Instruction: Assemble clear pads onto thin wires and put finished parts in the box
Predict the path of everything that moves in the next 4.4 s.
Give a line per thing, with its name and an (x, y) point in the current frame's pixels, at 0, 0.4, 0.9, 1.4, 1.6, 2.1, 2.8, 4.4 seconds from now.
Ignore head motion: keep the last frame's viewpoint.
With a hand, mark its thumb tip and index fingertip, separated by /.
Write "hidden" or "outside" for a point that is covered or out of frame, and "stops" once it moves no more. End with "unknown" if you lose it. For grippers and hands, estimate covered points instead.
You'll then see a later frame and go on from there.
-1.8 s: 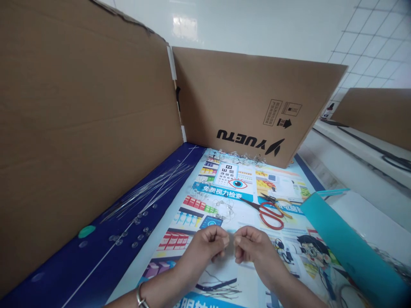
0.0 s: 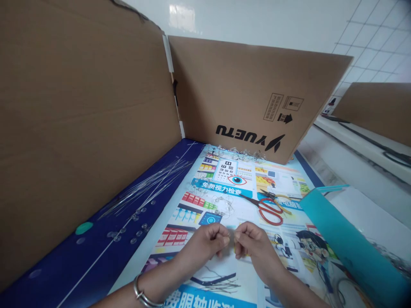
thin wire assembly with clear pads: (232, 236) (227, 236) (227, 235) (228, 234) (229, 234) (226, 232) (211, 234) hidden
left hand: (230, 237)/(228, 242) (224, 236)/(222, 244) (226, 231)/(224, 239) (227, 232)/(225, 238) (227, 233)/(225, 241) (220, 233)/(221, 234) (208, 231)/(207, 227) unknown
right hand: (236, 233)/(237, 238) (232, 238)/(234, 242) (231, 236)/(234, 242) (235, 232)/(235, 241) (235, 233)/(236, 240) (234, 235)/(234, 244) (226, 286)/(231, 289) (238, 278)/(233, 280)

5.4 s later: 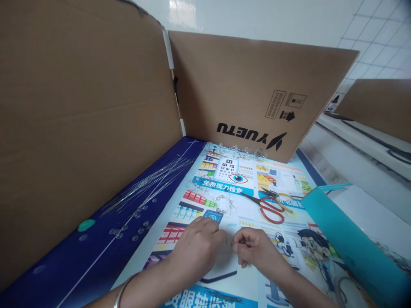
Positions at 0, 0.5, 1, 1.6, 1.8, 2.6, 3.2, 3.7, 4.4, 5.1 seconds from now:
thin wire assembly with clear pads: (227, 241) (226, 242) (228, 238) (229, 238) (230, 237) (228, 237) (228, 237) (228, 237) (222, 238) (205, 226)
left hand: (215, 238)/(219, 245) (211, 243)/(214, 253) (226, 239)/(223, 242) (229, 239)/(224, 240) (230, 235)/(224, 240) (230, 238)/(224, 240) (231, 235)/(224, 239) (230, 236)/(224, 239) (221, 237)/(216, 239) (200, 227)/(198, 230)
right hand: (236, 248)/(235, 249) (236, 253)/(233, 257) (234, 243)/(235, 244) (236, 239)/(237, 242) (237, 237)/(237, 241) (234, 239)/(236, 242) (234, 239)/(235, 243) (234, 240)/(235, 242) (230, 244)/(228, 249) unknown

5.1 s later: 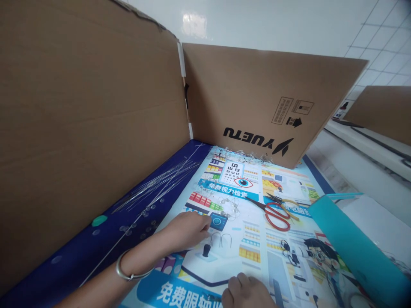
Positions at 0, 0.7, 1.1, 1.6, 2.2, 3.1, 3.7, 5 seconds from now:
thin wire assembly with clear pads: (211, 228) (224, 268) (229, 261) (230, 248) (231, 247) (233, 239) (232, 248) (233, 239)
short thin wire piece: hidden (227, 276) (230, 262) (232, 254) (232, 251) hidden hidden hidden
left hand: (205, 229)/(203, 232) (220, 268)/(217, 278) (220, 266)/(223, 276) (224, 249)/(222, 256) (223, 253)/(223, 257) (233, 239)/(231, 244) (234, 250)/(231, 253) (232, 235)/(228, 243)

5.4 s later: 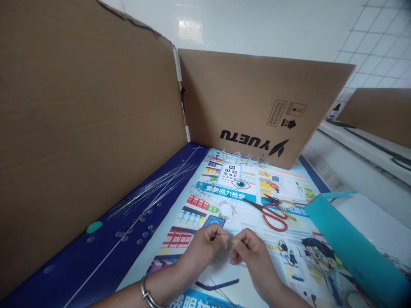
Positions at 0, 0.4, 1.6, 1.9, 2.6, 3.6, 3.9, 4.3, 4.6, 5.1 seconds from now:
thin wire assembly with clear pads: (229, 240) (225, 240) (203, 225) (203, 228) (227, 271) (230, 268) (228, 261) (228, 260) (227, 253) (228, 248)
short thin wire piece: hidden hidden hidden hidden (228, 277) (230, 274) (228, 268) (228, 266) (229, 257) (229, 252)
left hand: (230, 236)/(225, 244) (228, 227)/(224, 238) (200, 218)/(199, 221) (200, 223)/(197, 225) (216, 277)/(211, 287) (214, 278)/(217, 285) (217, 265)/(216, 276) (218, 261)/(217, 271) (212, 256)/(219, 262) (213, 248)/(219, 254)
right hand: (235, 239)/(237, 246) (234, 240)/(237, 247) (230, 289)/(232, 296) unknown

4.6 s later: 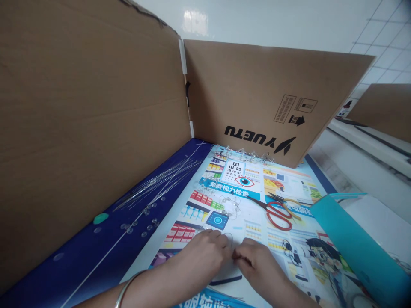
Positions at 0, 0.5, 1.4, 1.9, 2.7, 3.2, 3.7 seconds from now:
thin wire assembly with clear pads: (232, 250) (232, 245) (235, 238) stops
left hand: (217, 253)/(223, 259) (218, 244)/(223, 251) (234, 239)/(232, 241) (231, 239)/(229, 245) (235, 235)/(230, 241) stops
right hand: (241, 258)/(235, 267) (243, 256)/(239, 258) (241, 240)/(243, 246) (240, 238)/(241, 245) (240, 234)/(242, 243) stops

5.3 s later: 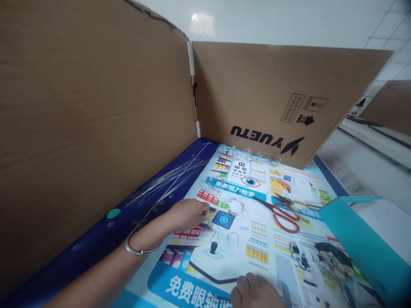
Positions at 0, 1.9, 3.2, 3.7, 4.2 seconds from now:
thin wire assembly with clear pads: (209, 220) (228, 235) (230, 284) (229, 284) (229, 277)
left hand: (203, 215)/(203, 218) (224, 239)/(217, 239) (223, 290)/(221, 296) (218, 288)/(212, 297) (214, 276)/(207, 283)

